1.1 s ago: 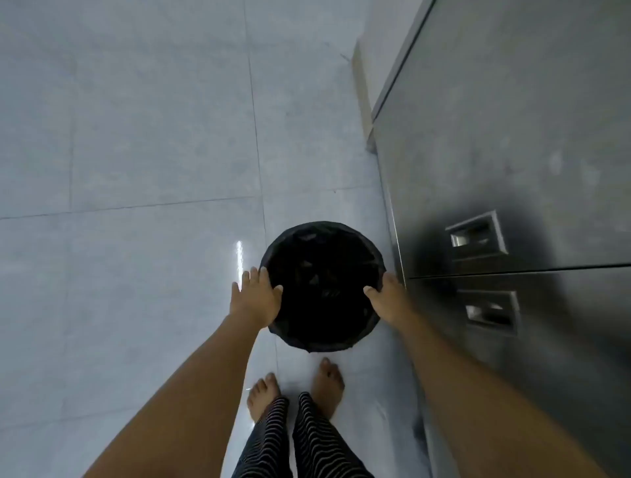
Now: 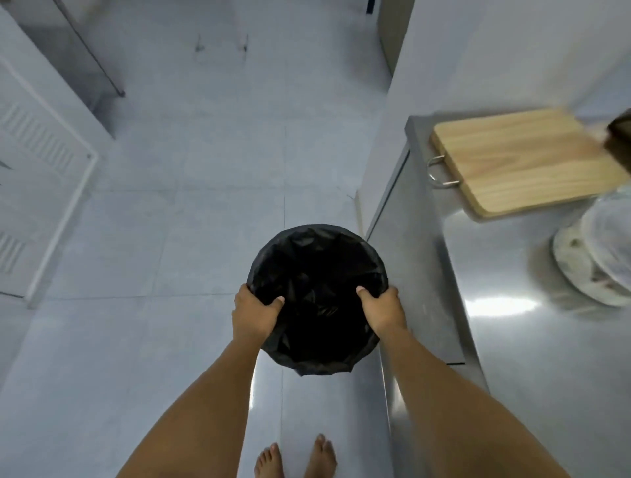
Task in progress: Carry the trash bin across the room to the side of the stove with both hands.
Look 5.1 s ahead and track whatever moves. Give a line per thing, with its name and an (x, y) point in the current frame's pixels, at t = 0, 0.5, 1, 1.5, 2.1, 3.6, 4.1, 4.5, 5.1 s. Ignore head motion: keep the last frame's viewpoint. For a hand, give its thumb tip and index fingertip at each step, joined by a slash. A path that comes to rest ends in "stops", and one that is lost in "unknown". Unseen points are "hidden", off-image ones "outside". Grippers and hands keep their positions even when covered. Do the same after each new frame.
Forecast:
round trash bin with black liner: (317, 298) (287, 226) (274, 135) (289, 57) outside outside outside outside outside
left hand: (285, 296)/(257, 287) (250, 208)/(222, 209) (243, 115)/(221, 123) (263, 37)/(243, 50) outside outside outside outside outside
right hand: (360, 286)/(380, 291) (326, 200)/(350, 208) (309, 112)/(333, 126) (318, 37)/(337, 54) outside outside outside outside outside

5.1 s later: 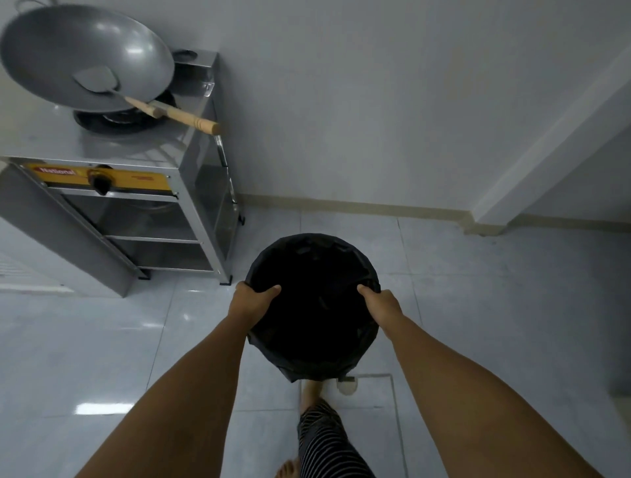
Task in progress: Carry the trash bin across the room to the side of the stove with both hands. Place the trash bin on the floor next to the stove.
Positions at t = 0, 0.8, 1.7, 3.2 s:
round trash bin with black liner: (312, 306) (295, 247) (283, 257) (284, 209)
left hand: (282, 284)/(254, 283) (275, 239)/(259, 247) (265, 255)/(249, 258) (271, 214)/(254, 208)
right hand: (356, 284)/(370, 296) (318, 233)/(327, 242) (303, 247)/(316, 248) (299, 211)/(313, 205)

